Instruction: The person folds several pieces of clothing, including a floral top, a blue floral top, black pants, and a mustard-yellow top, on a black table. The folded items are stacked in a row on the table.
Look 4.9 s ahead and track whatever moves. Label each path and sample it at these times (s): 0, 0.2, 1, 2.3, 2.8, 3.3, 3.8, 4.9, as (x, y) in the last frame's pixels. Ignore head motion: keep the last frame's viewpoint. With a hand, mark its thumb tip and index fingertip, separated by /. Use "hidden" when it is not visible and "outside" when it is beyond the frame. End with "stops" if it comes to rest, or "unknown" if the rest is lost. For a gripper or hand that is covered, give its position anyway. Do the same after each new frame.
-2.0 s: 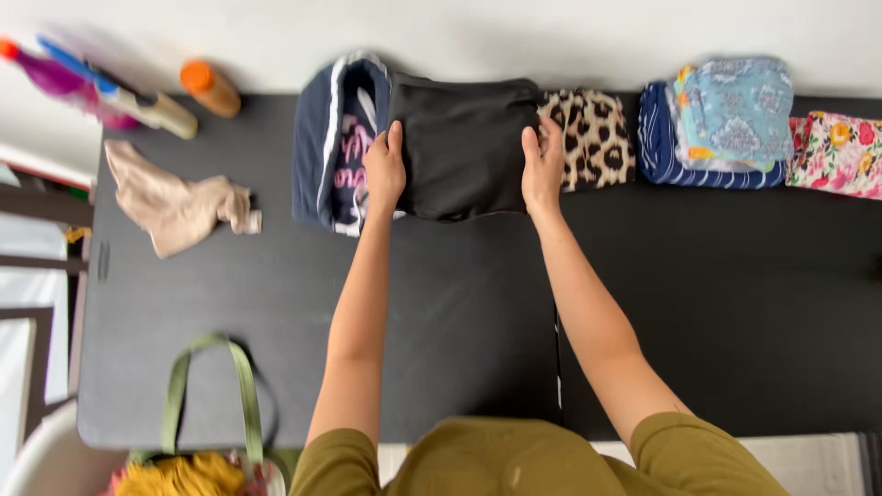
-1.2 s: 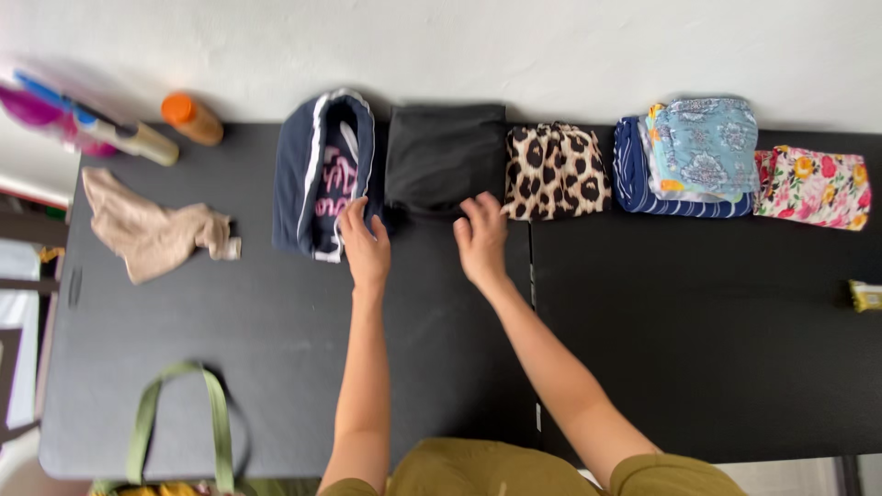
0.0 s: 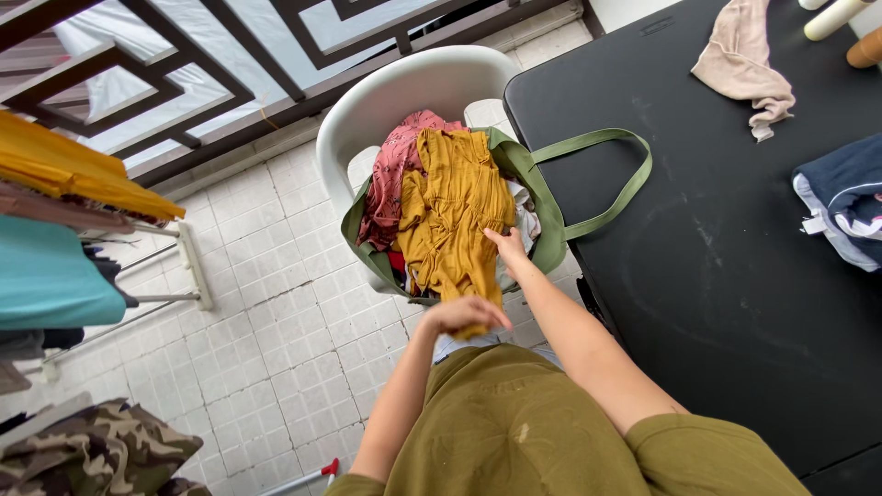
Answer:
mustard-yellow top: (455, 220) (463, 229) (655, 384) (698, 477) (684, 416) (750, 454) (683, 378) (678, 384)
left hand: (489, 317)/(498, 318) (447, 252)/(440, 244) outside/(756, 488) outside outside outside outside outside
right hand: (486, 230)/(502, 226) (489, 230)/(486, 230) outside outside outside outside outside (669, 495)/(663, 473)

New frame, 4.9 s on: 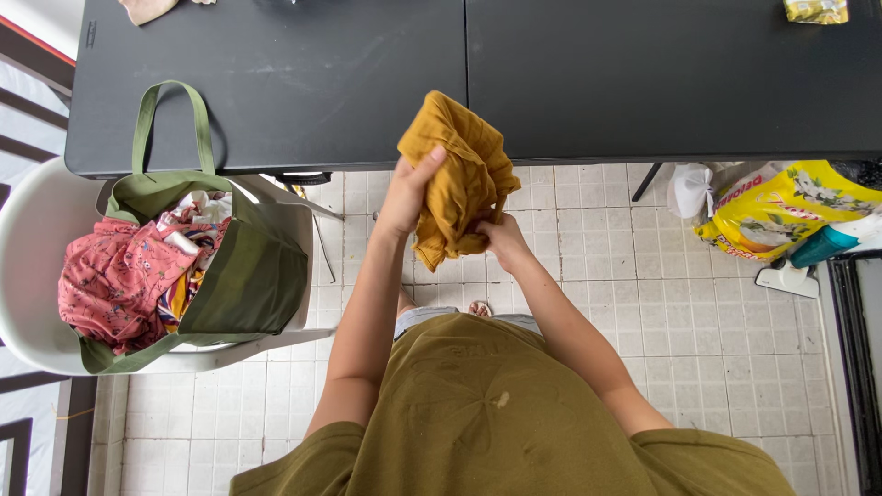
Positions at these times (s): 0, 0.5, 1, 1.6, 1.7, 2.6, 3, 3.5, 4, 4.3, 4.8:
mustard-yellow top: (459, 176) (410, 178) (419, 170) (486, 118) (489, 116) (468, 162) (483, 173) (475, 173) (496, 157) (489, 160) (479, 203)
left hand: (435, 146)/(442, 132) (378, 132)/(392, 114) (379, 143)/(392, 129) (383, 109)/(370, 79) (382, 102)/(372, 75) (387, 153)/(361, 141) (371, 149)/(358, 136) (473, 119)/(475, 117) (455, 157)/(449, 139) (465, 139)/(442, 109) (507, 156)/(481, 128)
right hand: (485, 217)/(477, 215) (541, 312)/(548, 303) (474, 204)/(471, 192) (615, 39)/(618, 29) (607, 53)/(623, 28) (574, 100)/(582, 93) (580, 115)/(592, 100) (512, 102)/(512, 88) (525, 126)/(516, 111) (524, 129)/(526, 113) (513, 147)/(508, 116)

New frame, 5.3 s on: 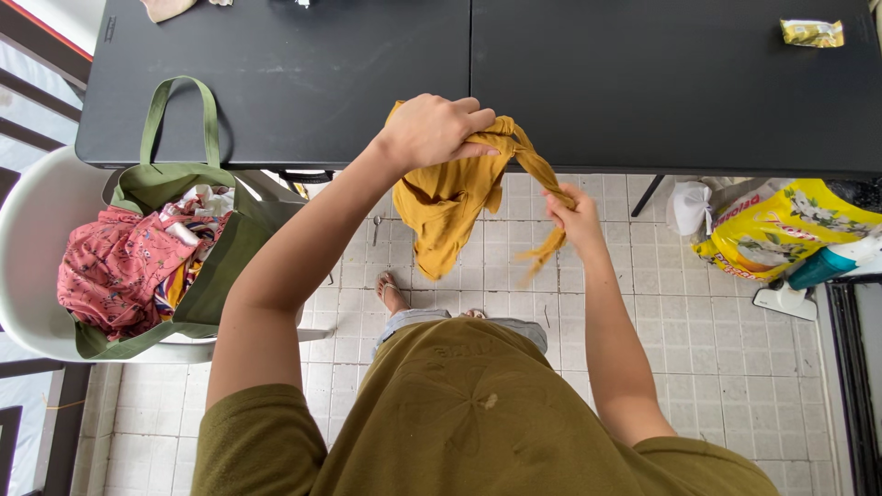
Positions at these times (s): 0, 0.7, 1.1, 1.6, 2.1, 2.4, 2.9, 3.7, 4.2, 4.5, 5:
mustard-yellow top: (452, 190) (452, 210) (454, 211) (516, 202) (529, 44) (430, 107) (443, 65) (678, 170) (660, 221) (664, 213) (683, 193)
left hand: (496, 155)/(478, 122) (490, 171)/(468, 142) (511, 195)/(497, 159) (571, 183)/(566, 145) outside (324, 48)/(319, 69) (445, 6)/outside (612, 159)/(606, 143) (586, 238)/(600, 223) (590, 177)/(595, 152) (705, 145)/(695, 125)
right hand: (540, 198)/(538, 196) (484, 216)/(481, 225) (479, 226)/(489, 198) (553, 226)/(552, 216) (610, 21)/(620, 12) (435, 55)/(434, 45) (436, 33)/outside (725, 166)/(751, 165) (722, 214)/(761, 202) (753, 235)/(782, 235) (716, 201)/(734, 202)

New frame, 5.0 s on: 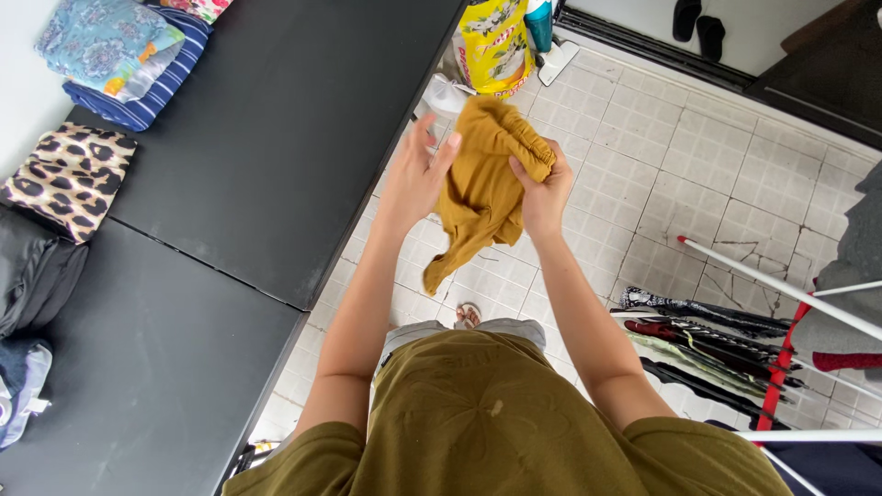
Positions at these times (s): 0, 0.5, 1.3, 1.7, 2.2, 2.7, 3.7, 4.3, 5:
mustard-yellow top: (485, 179) (523, 201) (519, 233) (495, 215) (470, 193) (506, 192) (237, 198) (261, 242) (254, 307)
left hand: (453, 146)/(428, 123) (513, 158)/(557, 137) (514, 210)/(583, 177) (512, 190)/(559, 147) (459, 131)/(466, 78) (524, 178)/(560, 94) (133, 385)/(63, 328) (204, 403)/(164, 392) (331, 171)/(313, 156)
right hand: (510, 159)/(519, 145) (483, 229)/(510, 190) (530, 279)/(536, 270) (496, 211)/(518, 206) (521, 239)/(526, 236) (515, 243)/(447, 235) (333, 158)/(323, 130) (345, 192)/(345, 180) (344, 137)/(348, 119)

